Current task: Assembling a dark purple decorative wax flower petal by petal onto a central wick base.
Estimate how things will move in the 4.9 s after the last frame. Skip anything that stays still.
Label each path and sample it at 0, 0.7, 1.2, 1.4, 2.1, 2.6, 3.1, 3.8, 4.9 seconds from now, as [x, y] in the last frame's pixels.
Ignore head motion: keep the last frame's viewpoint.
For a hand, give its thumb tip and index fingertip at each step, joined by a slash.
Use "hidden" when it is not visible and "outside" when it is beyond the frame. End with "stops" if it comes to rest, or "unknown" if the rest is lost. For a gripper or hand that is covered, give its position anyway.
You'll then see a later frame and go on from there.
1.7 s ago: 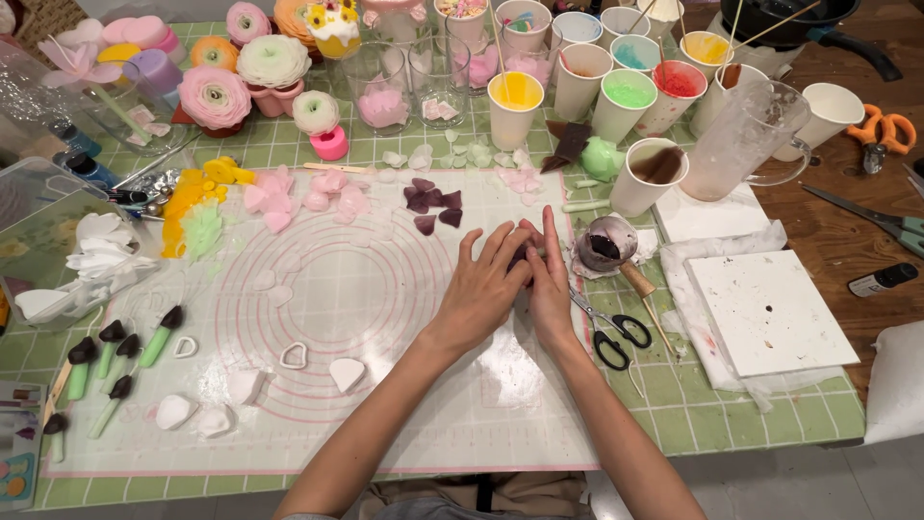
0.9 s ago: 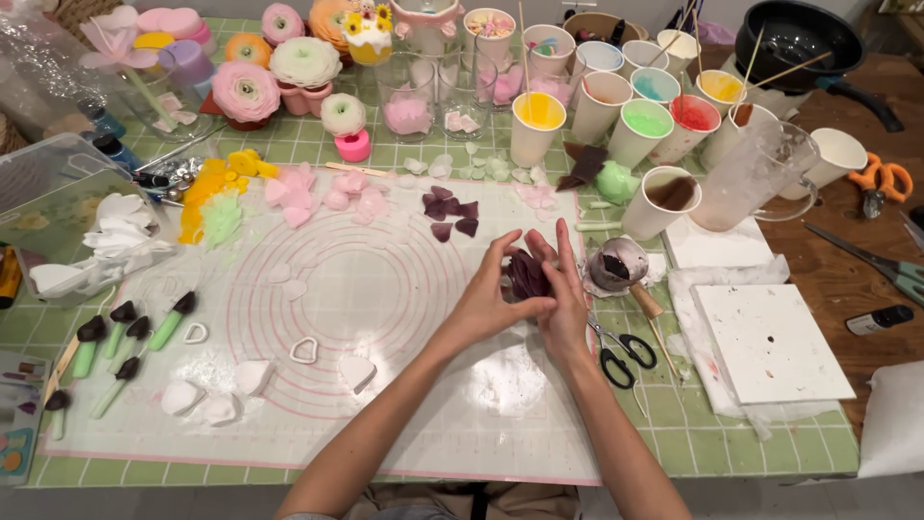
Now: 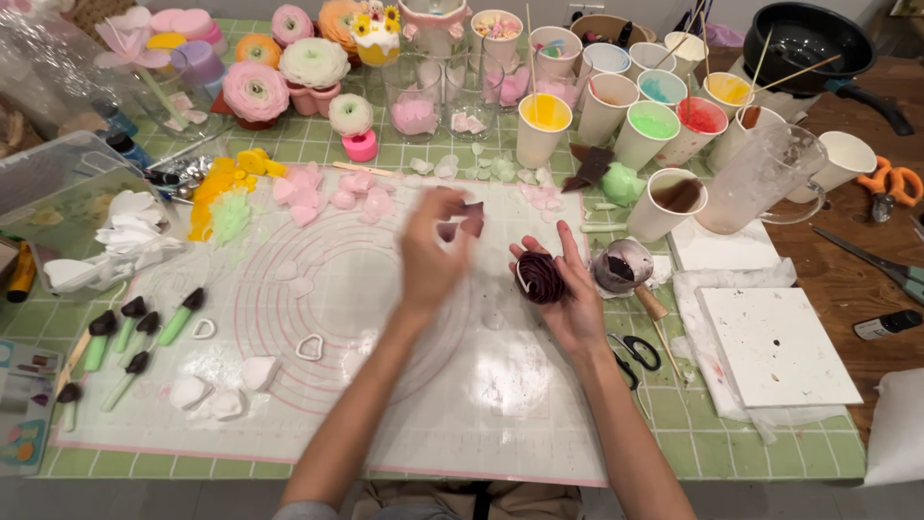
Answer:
dark purple wax flower with wick: [539, 277] [516, 299] [514, 301] [528, 309] [516, 304] [533, 313] [533, 311] [529, 293] [526, 297]
dark purple wax petal: [472, 227] [475, 222] [604, 229] [629, 258] [621, 250] [630, 257] [632, 258] [547, 242] hidden
left hand: [475, 218]/[467, 197] [466, 230]/[458, 220] [594, 224]/[600, 216] [619, 251]/[622, 248] [606, 247]/[609, 237] [621, 249]/[625, 249] [619, 245]/[621, 241] [534, 239]/[539, 234] [507, 281]/[519, 281]
right hand: [559, 258]/[560, 219] [539, 265]/[516, 240] [542, 269]/[517, 254] [546, 259]/[511, 247] [542, 270]/[517, 258] [550, 259]/[513, 248] [547, 262]/[513, 249] [564, 256]/[530, 243] [540, 274]/[533, 235]

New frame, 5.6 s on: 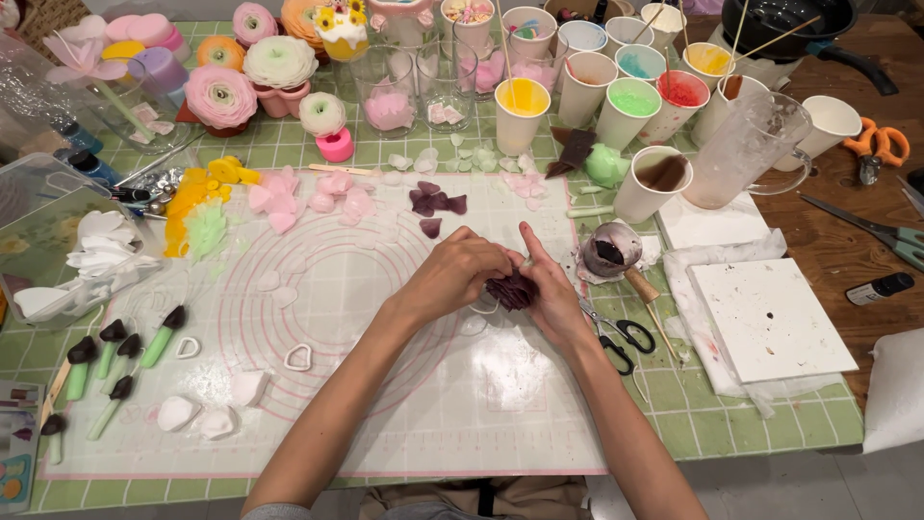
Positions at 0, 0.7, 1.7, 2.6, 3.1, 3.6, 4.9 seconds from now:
left hand: [492, 275]/[501, 274] [490, 275]/[495, 275] [502, 286]/[511, 285] [502, 268]/[513, 258] [496, 250]/[502, 246] [509, 259]/[511, 251] [501, 270]/[499, 263]
right hand: [525, 269]/[520, 225] [529, 273]/[515, 224] [521, 271]/[521, 216] [529, 275]/[523, 220] [533, 262]/[512, 230] [534, 260]/[509, 228] [534, 270]/[548, 207]

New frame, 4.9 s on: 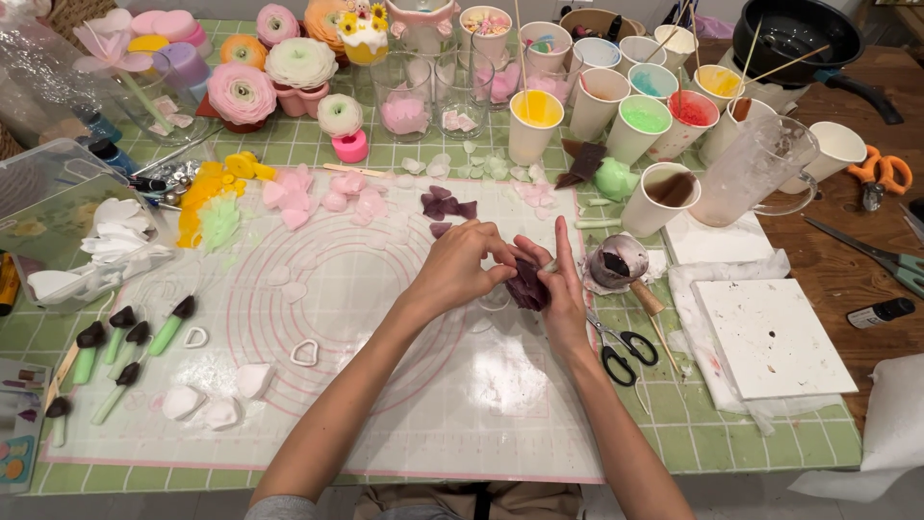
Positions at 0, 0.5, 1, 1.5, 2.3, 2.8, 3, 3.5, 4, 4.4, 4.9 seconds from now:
left hand: [510, 275]/[508, 267] [491, 246]/[484, 245] [504, 277]/[507, 271] [505, 273]/[512, 265] [522, 287]/[505, 273] [518, 286]/[513, 275] [514, 280]/[512, 274] [488, 257]/[473, 272] [531, 306]/[536, 291] stops
right hand: [543, 276]/[559, 215] [548, 274]/[565, 214] [548, 272]/[565, 215] [549, 273]/[566, 215] [552, 285]/[589, 226] [551, 291]/[587, 239] [549, 291]/[584, 239] [558, 289]/[591, 229] [557, 276]/[595, 217] [554, 274]/[586, 215] [547, 267]/[579, 216]

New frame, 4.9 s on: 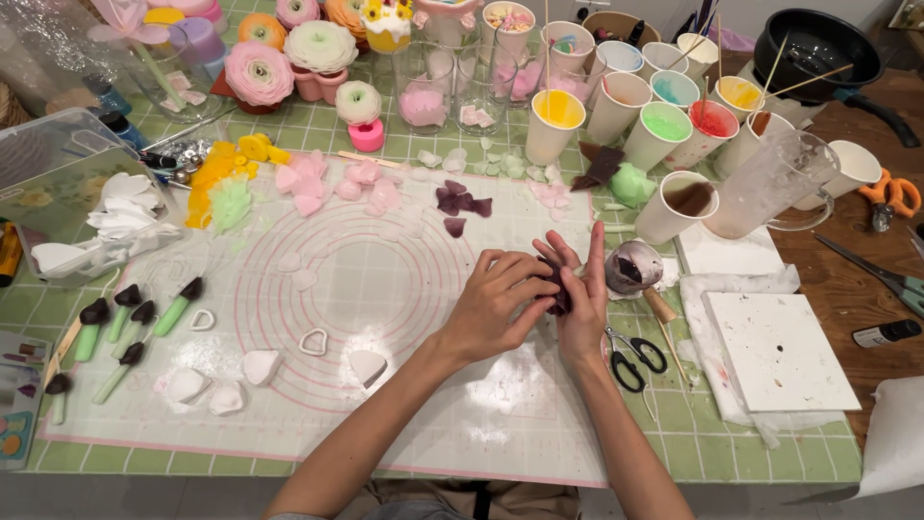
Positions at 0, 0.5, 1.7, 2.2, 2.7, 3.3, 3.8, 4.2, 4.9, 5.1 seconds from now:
dark purple wax flower with wick: [557, 286] [557, 289] [540, 289] [538, 287] [536, 287] [528, 292] [535, 295] [537, 297] [540, 283] [543, 289]
dark purple wax petal: [453, 227] [453, 227] [453, 227] [453, 227] [461, 225] [629, 227] hidden hidden hidden hidden
left hand: [547, 307]/[553, 293] [548, 308]/[554, 292] [534, 321]/[541, 256] [450, 226]/[446, 213] [454, 236]/[449, 216] [607, 226]/[619, 222] [626, 252]/[634, 248] [623, 254]/[634, 249] [541, 259]/[548, 257] [540, 270]/[550, 262]
right hand: [565, 270]/[599, 221] [569, 264]/[595, 222] [553, 268]/[528, 243] [557, 262]/[532, 238] [558, 263]/[538, 232] [550, 264]/[524, 249] [549, 263]/[522, 247] [551, 262]/[523, 247] [573, 254]/[544, 231] [571, 256]/[543, 233]

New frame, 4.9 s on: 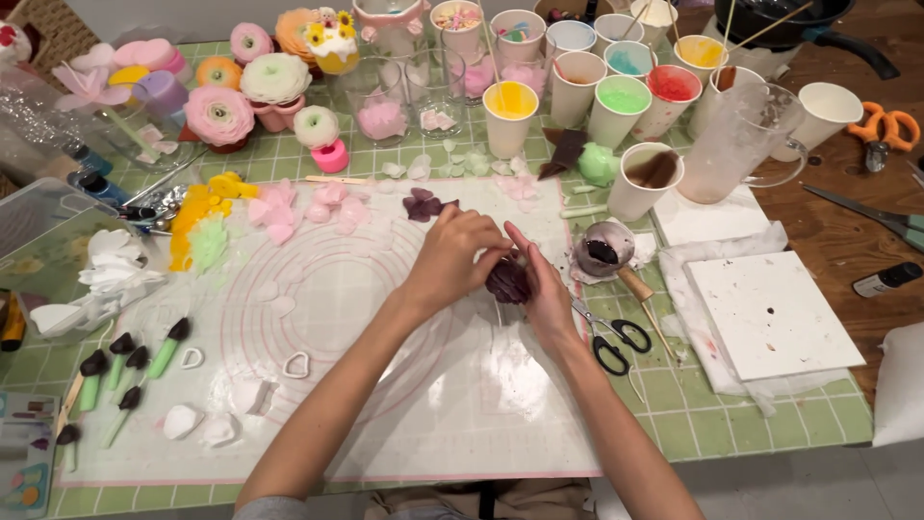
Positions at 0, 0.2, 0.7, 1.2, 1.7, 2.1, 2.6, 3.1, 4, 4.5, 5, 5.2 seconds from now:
dark purple wax flower with wick: [508, 279] [508, 285] [508, 288] [503, 289] [504, 286] [506, 285] [504, 284] [500, 281] [504, 282] [509, 282] [522, 294] [520, 294]
dark purple wax petal: [452, 205] [452, 205] [452, 205] [452, 205] [452, 205] [452, 205] [452, 205] [452, 205] [452, 205] [472, 195] [619, 232] [617, 234]
left hand: [499, 256]/[506, 252] [499, 267]/[508, 257] [481, 280]/[503, 276] [491, 280]/[497, 277] [487, 287]/[499, 279] [489, 297]/[500, 282] [481, 283]/[487, 251] [503, 304]/[493, 239] [438, 213]/[441, 200] [464, 197]/[459, 192] [617, 231]/[621, 223] [615, 224]/[620, 224]
right hand: [535, 245]/[506, 226] [532, 248]/[505, 228] [521, 259]/[505, 227] [513, 264]/[510, 227] [521, 258]/[509, 225] [516, 265]/[511, 221] [521, 264]/[515, 217] [516, 260]/[517, 219] [518, 259]/[508, 223] [534, 248]/[508, 221] stops

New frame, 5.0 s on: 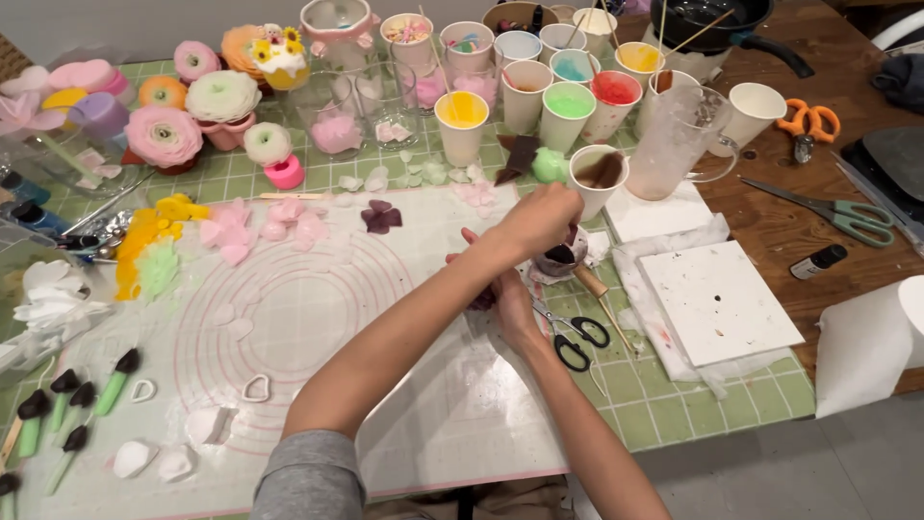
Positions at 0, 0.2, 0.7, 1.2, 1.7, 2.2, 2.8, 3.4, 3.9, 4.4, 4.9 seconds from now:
dark purple wax petal: [572, 231] [570, 233] [566, 237] [485, 254] hidden hidden hidden hidden hidden hidden hidden
left hand: [569, 230]/[573, 222] [569, 223]/[573, 223] [553, 223]/[559, 221] [479, 256]/[482, 246] [469, 277]/[477, 270] [466, 279]/[477, 274] [461, 280]/[470, 279] [453, 282]/[464, 281] [458, 289]/[468, 287] [454, 296]/[464, 288] [462, 281]/[475, 265]
right hand: [498, 250]/[465, 236] [495, 246]/[469, 230] [494, 250]/[461, 237] [514, 243]/[474, 234] [498, 249]/[471, 230] [486, 265]/[482, 227] [491, 267]/[485, 226] [484, 274]/[482, 227] [481, 269]/[481, 227] [495, 264]/[480, 228] [497, 261]/[484, 226]

